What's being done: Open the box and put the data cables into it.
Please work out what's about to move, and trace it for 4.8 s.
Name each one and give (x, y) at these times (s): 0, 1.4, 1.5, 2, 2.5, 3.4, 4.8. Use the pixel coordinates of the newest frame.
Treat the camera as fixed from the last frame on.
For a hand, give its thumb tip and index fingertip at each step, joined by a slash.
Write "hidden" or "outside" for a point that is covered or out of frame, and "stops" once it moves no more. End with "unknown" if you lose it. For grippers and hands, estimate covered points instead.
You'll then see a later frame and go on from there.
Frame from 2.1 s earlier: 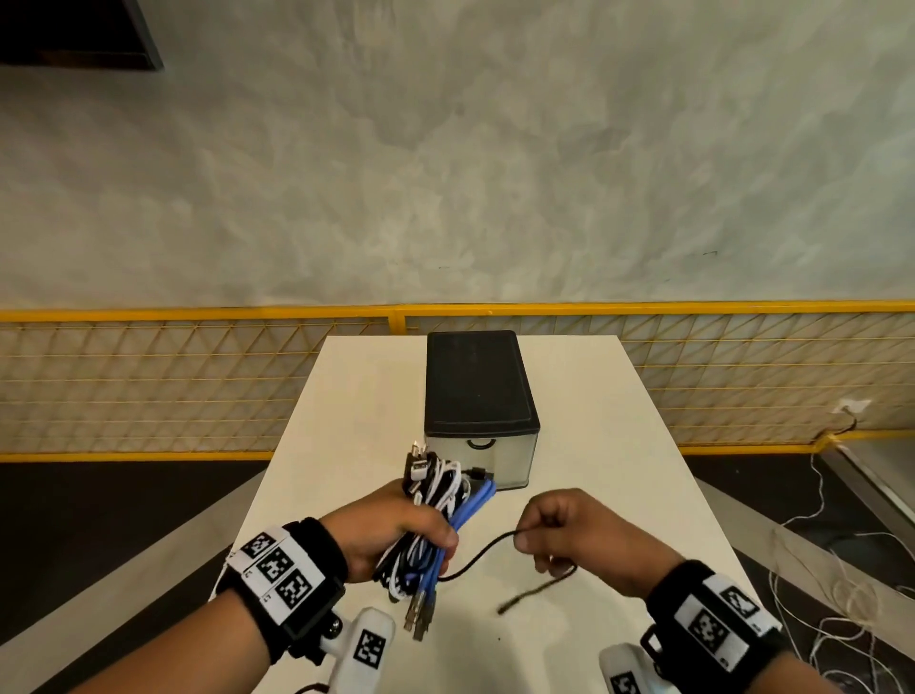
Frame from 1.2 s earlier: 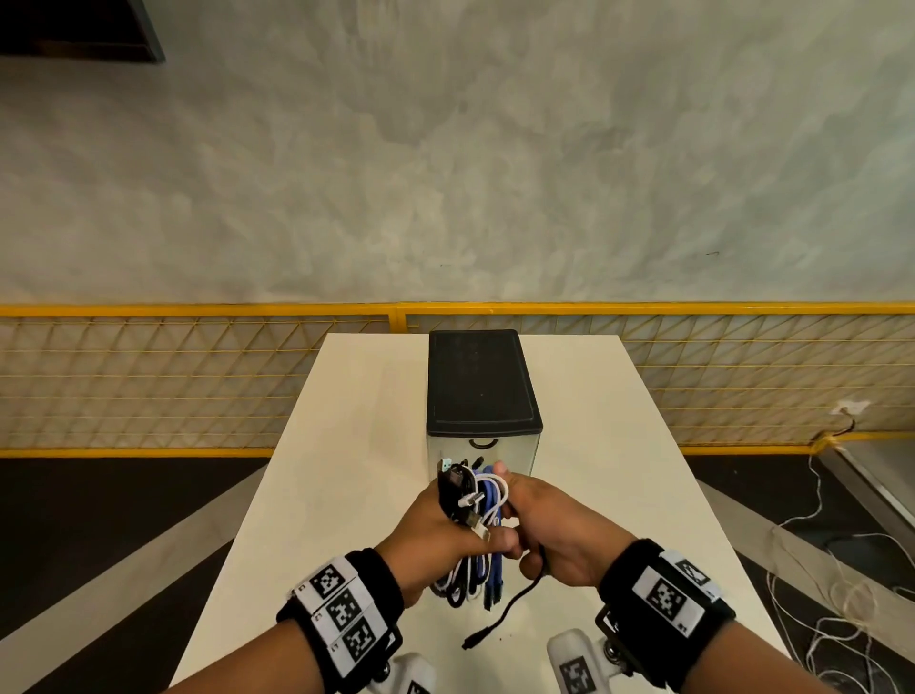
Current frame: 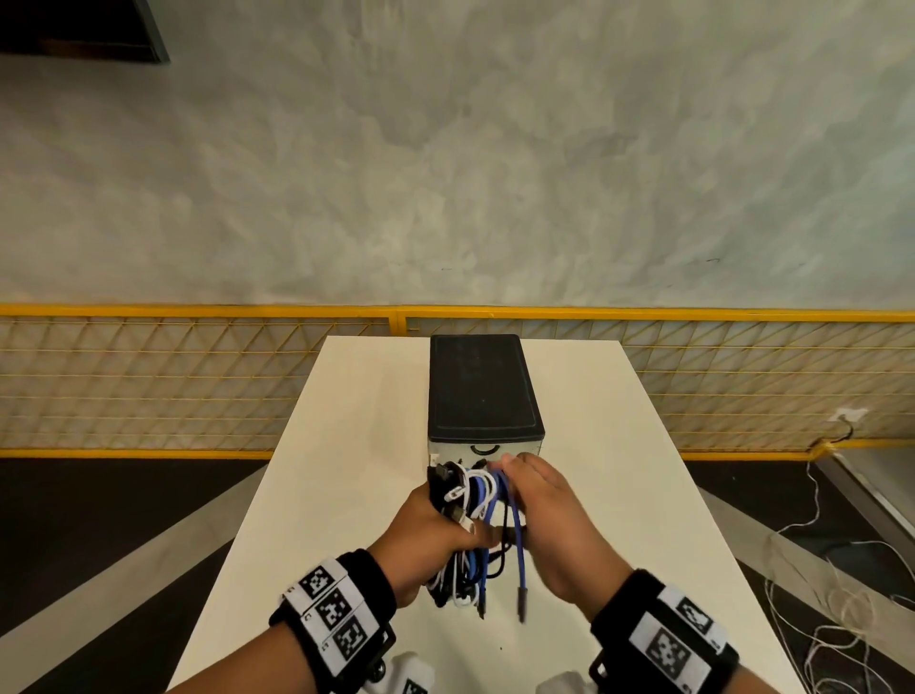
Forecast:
bundle of black, white and blue data cables: (469, 529) (469, 533) (470, 532) (465, 531) (464, 508) (454, 482) (460, 446)
translucent plastic box drawer with black handle: (488, 454) (488, 454) (488, 454) (488, 454) (488, 454) (488, 454) (503, 511)
left hand: (496, 535)/(501, 498) (497, 542)/(504, 504) (496, 542)/(503, 501) (495, 529)/(497, 498) (492, 511)/(493, 478) (476, 488)/(478, 468) (475, 452)/(474, 444)
right hand: (500, 457)/(494, 489) (483, 475)/(466, 454) (481, 472)/(464, 451) (472, 482)/(455, 452) (474, 456)/(463, 433) (501, 472)/(492, 454) (516, 623)/(499, 569)

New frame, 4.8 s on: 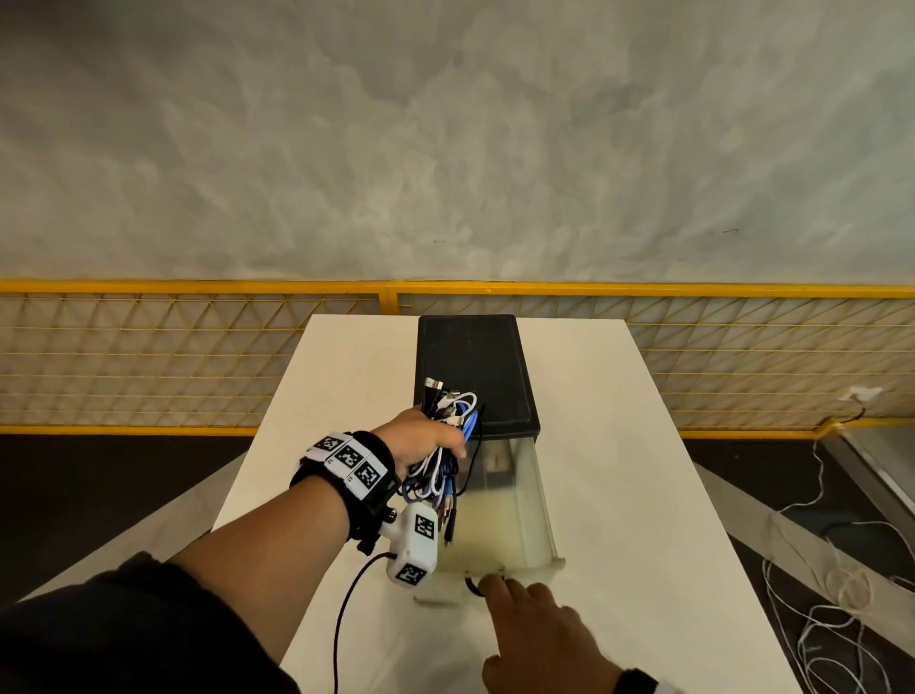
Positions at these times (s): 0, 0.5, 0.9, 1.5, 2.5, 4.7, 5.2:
bundle of black, white and blue data cables: (442, 449) (445, 456) (465, 492) (497, 506) (513, 501) hidden (502, 509)
translucent plastic box drawer with black handle: (486, 528) (485, 546) (485, 546) (485, 546) (481, 543) hidden (482, 549)
left hand: (458, 457)/(457, 448) (462, 459)/(459, 448) (486, 502)/(487, 469) (500, 531)/(514, 481) (483, 524)/(499, 492) unknown
right hand: (499, 649)/(483, 584) (471, 662)/(471, 615) (511, 526)/(487, 496) (520, 563)/(507, 519) (534, 623)/(498, 597) unknown

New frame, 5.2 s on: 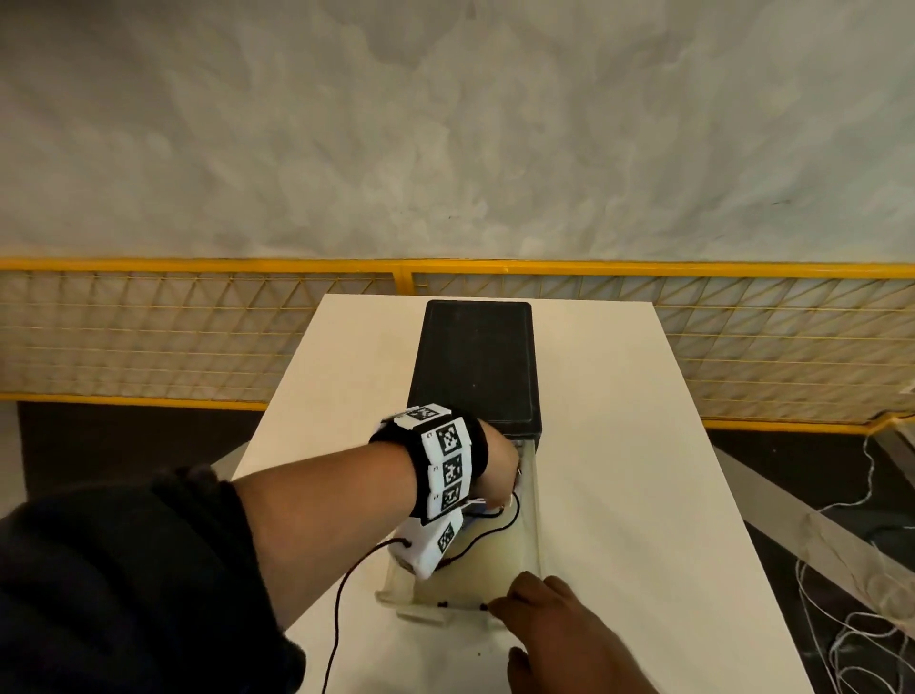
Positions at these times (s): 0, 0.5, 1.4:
bundle of black, white and blue data cables: (493, 508) (457, 467) (457, 467)
translucent plastic box drawer with black handle: (473, 547) (465, 541) (471, 476)
left hand: (493, 492)/(484, 480) (443, 462)/(457, 407) (443, 456)/(457, 408)
right hand: (522, 686)/(487, 636) (521, 628)/(546, 613) (522, 475)/(543, 455)

